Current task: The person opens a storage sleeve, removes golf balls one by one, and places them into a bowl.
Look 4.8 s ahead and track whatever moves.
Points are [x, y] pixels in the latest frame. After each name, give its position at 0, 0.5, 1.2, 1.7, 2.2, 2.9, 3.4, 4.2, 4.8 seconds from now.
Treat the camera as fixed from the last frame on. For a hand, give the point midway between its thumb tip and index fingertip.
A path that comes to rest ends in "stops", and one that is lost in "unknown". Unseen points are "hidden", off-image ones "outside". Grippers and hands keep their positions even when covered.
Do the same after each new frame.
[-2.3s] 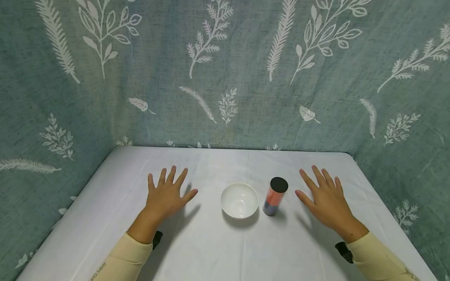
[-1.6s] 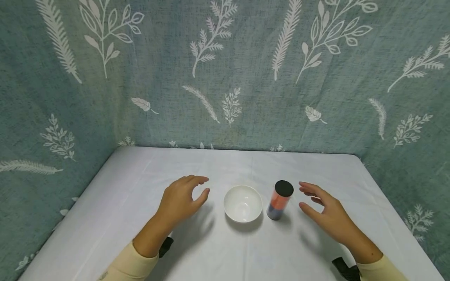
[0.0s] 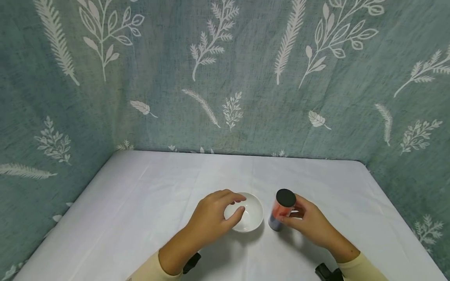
clear sleeve of golf balls: [281, 212] [283, 213] [283, 218] [280, 223] [280, 223] [279, 227] stops
black round cap: [285, 197] [283, 195] [276, 195] [266, 206] [260, 211] [255, 221] stops
left hand: [239, 203] [241, 207] [241, 205] [244, 202] [251, 208] [255, 219] [255, 219] [253, 213] [252, 216]
right hand: [272, 210] [273, 206] [269, 208] [268, 215] [265, 219] [263, 226] [262, 226] [258, 226] [258, 227]

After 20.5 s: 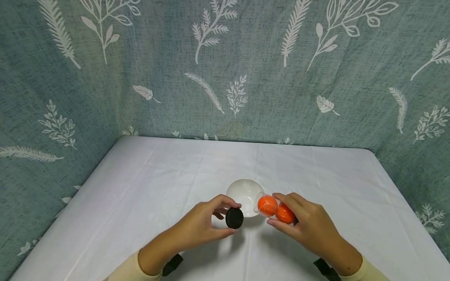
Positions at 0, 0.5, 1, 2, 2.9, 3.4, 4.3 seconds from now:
black round cap: [234, 218] [233, 218] [233, 226] [234, 241] stops
left hand: [231, 218] [229, 220] [229, 227] [229, 241] [231, 243] [238, 218] [255, 197]

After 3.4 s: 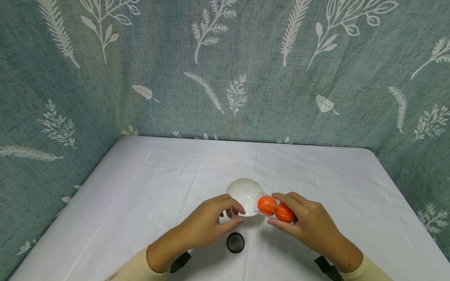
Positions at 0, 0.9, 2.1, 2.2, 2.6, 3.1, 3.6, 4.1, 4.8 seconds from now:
clear sleeve of golf balls: [283, 212] [282, 208] [283, 204] [283, 204] [283, 204] [284, 206] [285, 206] [287, 203] [288, 195]
left hand: [237, 217] [254, 196] [255, 195] [255, 196] [253, 196] [253, 199] stops
right hand: [263, 209] [263, 205] [262, 203] [262, 203] [263, 203] [263, 205] [264, 206] [267, 204] [269, 199]

